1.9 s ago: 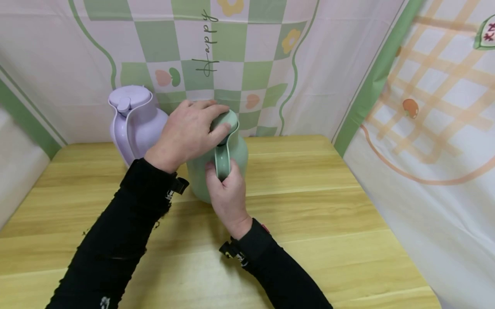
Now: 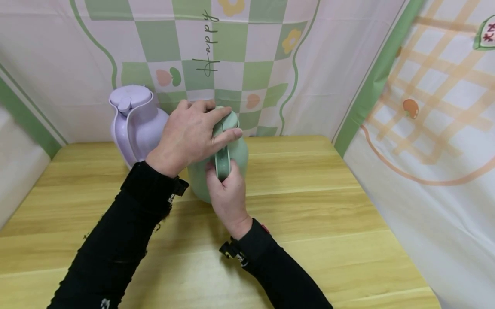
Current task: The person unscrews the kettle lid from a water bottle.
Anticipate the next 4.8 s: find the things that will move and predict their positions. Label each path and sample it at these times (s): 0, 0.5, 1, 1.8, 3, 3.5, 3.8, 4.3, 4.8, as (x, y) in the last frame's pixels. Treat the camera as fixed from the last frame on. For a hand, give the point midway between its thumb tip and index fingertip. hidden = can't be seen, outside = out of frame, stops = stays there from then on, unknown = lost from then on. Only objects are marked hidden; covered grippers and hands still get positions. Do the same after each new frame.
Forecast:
left hand: (244, 122) (243, 124) (241, 124) (240, 125) (234, 118) stops

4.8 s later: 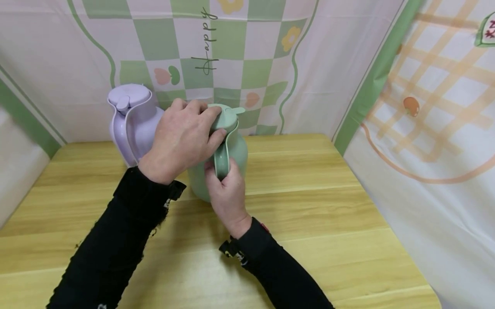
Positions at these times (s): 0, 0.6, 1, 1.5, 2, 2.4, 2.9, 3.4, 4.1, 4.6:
left hand: (231, 118) (230, 121) (231, 121) (232, 120) (231, 118) (232, 119) (236, 114) (236, 116) (239, 117) (241, 117)

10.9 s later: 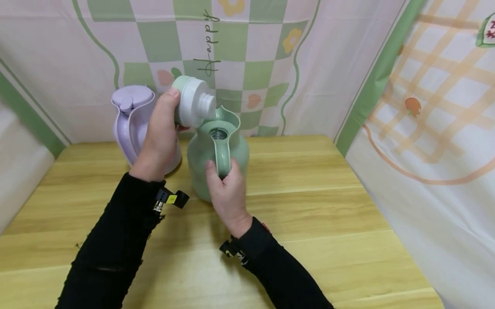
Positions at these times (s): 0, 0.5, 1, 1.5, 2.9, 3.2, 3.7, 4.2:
green kettle: (218, 160) (218, 159) (227, 153) (237, 147) (254, 138) stops
green and white kettle lid: (192, 101) (174, 109) (175, 120) (187, 132) (210, 151) (214, 151) (215, 154) (214, 157)
left hand: (197, 91) (173, 97) (175, 111) (188, 126) (214, 152) (223, 158) (225, 163) (226, 165)
right hand: (222, 165) (227, 162) (240, 154) (253, 147) (273, 136) (273, 135) stops

